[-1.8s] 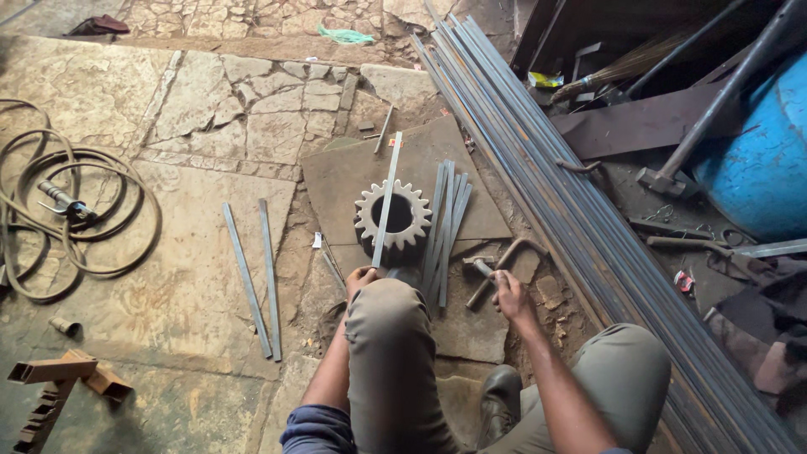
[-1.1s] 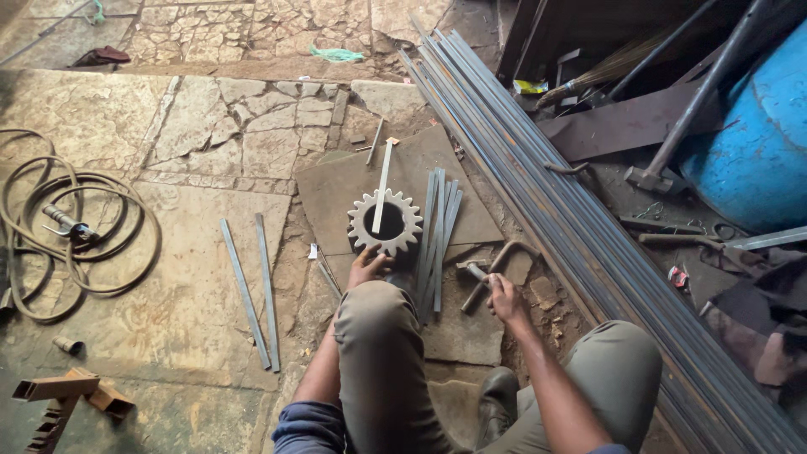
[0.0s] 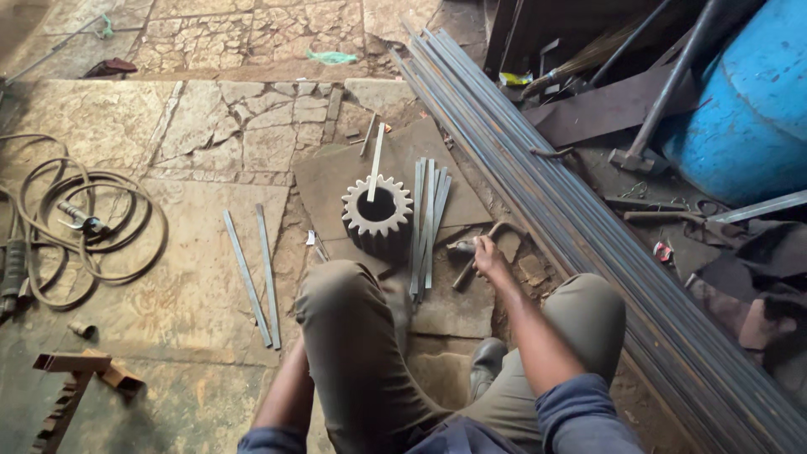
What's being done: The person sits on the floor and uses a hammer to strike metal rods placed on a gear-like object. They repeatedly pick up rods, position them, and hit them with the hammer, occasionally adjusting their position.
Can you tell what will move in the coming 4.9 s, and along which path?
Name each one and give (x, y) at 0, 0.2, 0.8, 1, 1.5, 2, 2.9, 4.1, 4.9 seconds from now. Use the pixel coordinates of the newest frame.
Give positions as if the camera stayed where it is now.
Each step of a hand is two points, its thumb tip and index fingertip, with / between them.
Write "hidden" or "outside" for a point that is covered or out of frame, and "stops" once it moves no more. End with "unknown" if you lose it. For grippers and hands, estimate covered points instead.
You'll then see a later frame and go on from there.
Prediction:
left hand: (348, 279)/(350, 269) (361, 301)/(362, 292) (371, 250)/(373, 251) (377, 191)/(381, 161) (439, 198)/(417, 170) (422, 184)/(403, 166) (365, 205)/(364, 215) (392, 212)/(375, 205) (377, 209)/(358, 212)
right hand: (477, 238)/(475, 243) (476, 240)/(474, 246) (481, 240)/(480, 243) (474, 240)/(475, 240) (470, 241)/(472, 239) (484, 250)/(485, 243) (493, 257)/(491, 252) (485, 251)/(482, 251) (483, 250)/(479, 248)

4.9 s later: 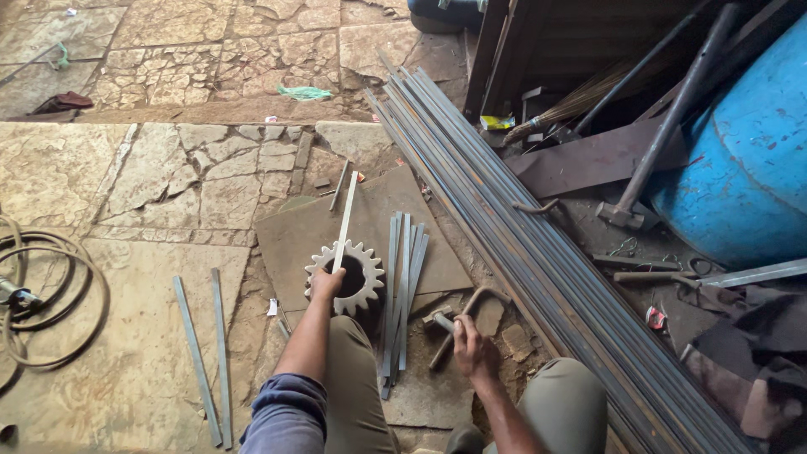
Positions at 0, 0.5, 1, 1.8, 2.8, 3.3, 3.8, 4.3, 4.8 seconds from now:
flat metal strip: (345, 224) (345, 221) (344, 223) (342, 216) (359, 246) (360, 243) (361, 244) (361, 238) (359, 234)
left hand: (346, 266)/(326, 267) (348, 265)/(328, 266) (348, 266)/(329, 267) (337, 245)/(340, 250) (366, 272)/(376, 271) (373, 269)/(377, 271) (363, 262)/(374, 266) (363, 258)/(378, 255) (365, 256)/(386, 257)
right hand: (460, 321)/(457, 316) (457, 320)/(455, 315) (457, 320)/(454, 314) (459, 324)/(454, 321) (456, 331)/(452, 331) stops

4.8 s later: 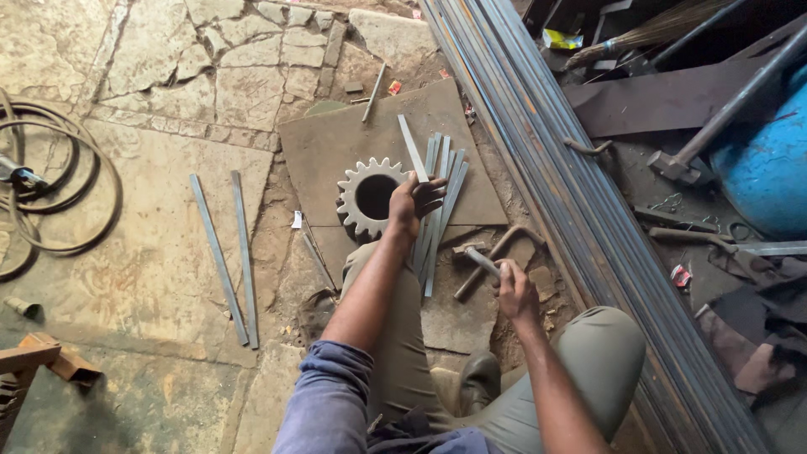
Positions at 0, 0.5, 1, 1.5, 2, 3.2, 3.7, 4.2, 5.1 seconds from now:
flat metal strip: (412, 149) (412, 150) (411, 153) (409, 149) (409, 150) (406, 154) (387, 193) (389, 224) (391, 183)
small metal-handled hammer: (484, 262) (481, 263) (481, 265) (481, 266) (481, 267) (476, 280) (467, 285) (453, 191) hidden
left hand: (412, 174)/(435, 177) (416, 175)/(435, 179) (416, 180)/(432, 182) (414, 178)/(424, 184) (411, 178)/(421, 186) (406, 174)/(427, 180) (366, 267)/(362, 271) (355, 314)/(353, 315) (397, 208)/(412, 210)
right hand: (506, 264)/(496, 264) (501, 261)/(494, 263) (503, 268)/(494, 271) (501, 269)/(493, 270) (502, 271)/(493, 272) (491, 295)/(489, 283) (465, 311)/(463, 321) (461, 248)/(460, 237) (449, 303)/(453, 294)

